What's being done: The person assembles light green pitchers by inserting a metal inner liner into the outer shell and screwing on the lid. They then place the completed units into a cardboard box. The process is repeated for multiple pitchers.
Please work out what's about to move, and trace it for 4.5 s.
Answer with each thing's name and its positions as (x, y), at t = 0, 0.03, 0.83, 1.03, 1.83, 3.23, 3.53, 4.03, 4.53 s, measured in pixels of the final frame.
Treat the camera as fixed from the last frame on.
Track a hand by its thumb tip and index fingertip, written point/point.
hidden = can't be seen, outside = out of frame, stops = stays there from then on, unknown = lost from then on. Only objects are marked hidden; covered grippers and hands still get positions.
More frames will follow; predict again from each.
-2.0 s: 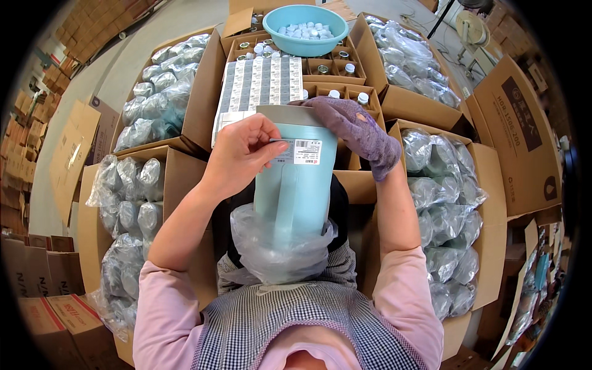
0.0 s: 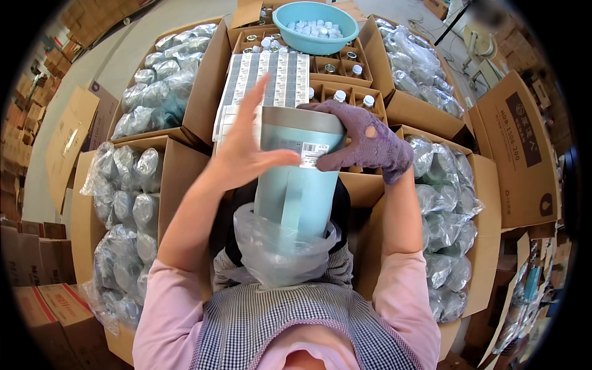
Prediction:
light green pitcher shell: (296, 188) (296, 189) (302, 198) (313, 203) (290, 203) (302, 167) stops
gray pitcher lid: (301, 119) (305, 121) (313, 128) (333, 128) (295, 128) (309, 84) (306, 81) (311, 81) (302, 94)
shiny metal inner liner: hidden hidden hidden hidden (343, 127) (343, 127) (343, 127) (343, 127) (342, 109)
clear plastic bag: (282, 252) (283, 252) (283, 246) (287, 251) (279, 268) (289, 238) stops
left hand: (298, 160)/(275, 98) (307, 160)/(286, 91) (262, 158)/(263, 142) (288, 233)/(268, 194) (228, 115)/(257, 110) (306, 117)/(300, 93) (305, 122)/(301, 93) (312, 119)/(308, 96) (290, 118)/(291, 90)
right hand: (326, 169)/(309, 118) (325, 171)/(308, 120) (300, 162)/(320, 121) (309, 129)/(330, 116) (350, 112)/(315, 89) (306, 95)/(315, 74) (303, 96)/(318, 68) (305, 94)/(321, 69) (316, 93)/(311, 106)

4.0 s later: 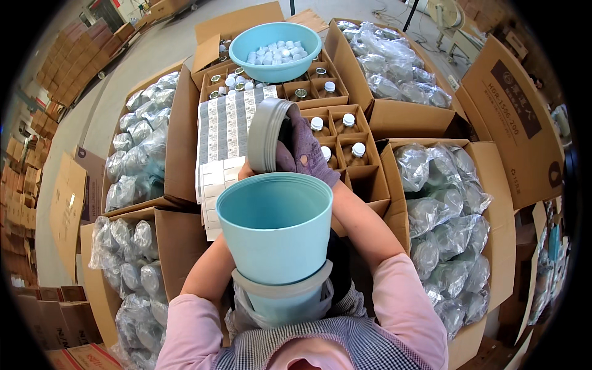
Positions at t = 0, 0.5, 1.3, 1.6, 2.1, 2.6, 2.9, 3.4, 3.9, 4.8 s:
light green pitcher shell: (278, 250) (278, 250) (278, 250) (278, 250) (278, 256) (276, 264) (270, 273) (270, 273) (273, 264) (279, 271)
gray pitcher lid: (270, 135) (270, 142) (285, 159) (285, 159) (285, 159) (243, 171) (225, 173) (213, 158) (265, 196) (281, 218)
shiny metal inner liner: (327, 159) (316, 149) (262, 103) (235, 111) (268, 202) (269, 215) (272, 220) (270, 211) hidden hidden
left hand: (284, 172)/(276, 144) (264, 169)/(258, 139) (248, 112)/(287, 126) (211, 107)/(256, 92) (225, 179)/(268, 161) (246, 182)/(249, 163) (222, 178)/(204, 155) (197, 176)/(198, 139) (247, 202)/(253, 179) (287, 223)/(289, 209)
right hand: (271, 146)/(283, 109) (289, 130)/(288, 143) (280, 116)/(257, 73) (285, 143)/(259, 75) (292, 194)/(271, 158) (279, 229)/(262, 203) (279, 231)/(262, 206) (275, 162)/(275, 146) (308, 121)/(269, 159) (305, 165)/(258, 172)

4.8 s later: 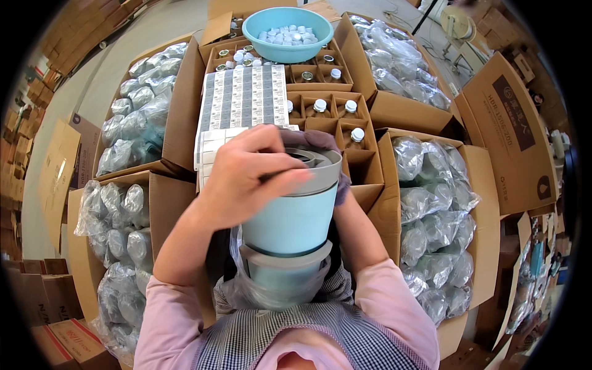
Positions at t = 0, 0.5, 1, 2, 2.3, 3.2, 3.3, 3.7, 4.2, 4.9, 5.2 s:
light green pitcher shell: (289, 227) (289, 220) (281, 219) (277, 308) (289, 320) (298, 318) (310, 307) (287, 308) (278, 294) (318, 256) (221, 279)
gray pitcher lid: (301, 168) (291, 153) (279, 151) (270, 346) (281, 357) (324, 361) (356, 312) (305, 230) (283, 207) (373, 175) (253, 107)
clear plastic bag: (280, 287) (282, 283) (278, 289) (265, 321) (262, 329) (241, 334) (252, 336) (259, 302) (272, 309) (313, 253) (212, 307)
left hand: (301, 179)/(303, 166) (235, 134)/(262, 141) (225, 131)/(249, 119) (299, 228)/(302, 247) (317, 232)/(315, 252) (277, 209)/(284, 228) (268, 222)/(279, 239) (233, 258)/(235, 246) (256, 221)/(250, 228) (273, 267)/(271, 251) (198, 314)/(175, 290)
right hand: (318, 132)/(272, 134) (373, 117)/(326, 102) (315, 173)/(288, 112) (312, 357)/(244, 300) (329, 362)/(291, 328) (365, 345)/(324, 329) (387, 298)/(356, 283) (356, 245)/(333, 198) (327, 221)/(304, 187) (451, 181)/(449, 146) (419, 107)/(398, 74)

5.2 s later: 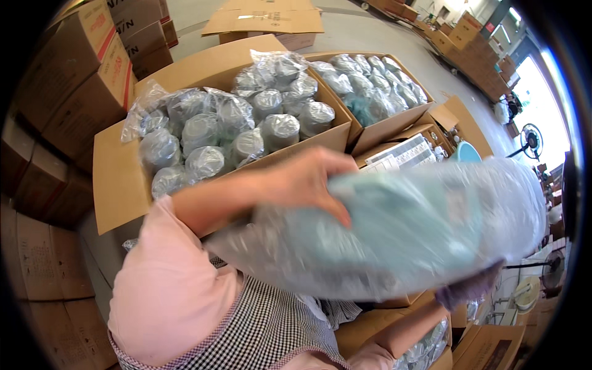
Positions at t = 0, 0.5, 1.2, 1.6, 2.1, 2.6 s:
light green pitcher shell: (388, 227) (201, 62) (218, 88) (215, 107) (218, 112) (216, 100)
gray pitcher lid: (504, 211) (250, 58) (218, 70) (216, 96) (221, 101) (218, 92)
clear plastic bag: (388, 231) (196, 67) (201, 82) (200, 103) (206, 109) (206, 94)
left hand: (346, 220)/(357, 193) (197, 58)/(198, 50) (204, 113)/(203, 111) (211, 128)/(217, 121) (213, 137)/(221, 134) (208, 108)/(209, 107)
right hand: (504, 262)/(504, 250) (273, 148)/(275, 144) (289, 170)/(290, 165) (281, 176)/(283, 171) (279, 180)/(282, 176) (278, 185)/(284, 187)

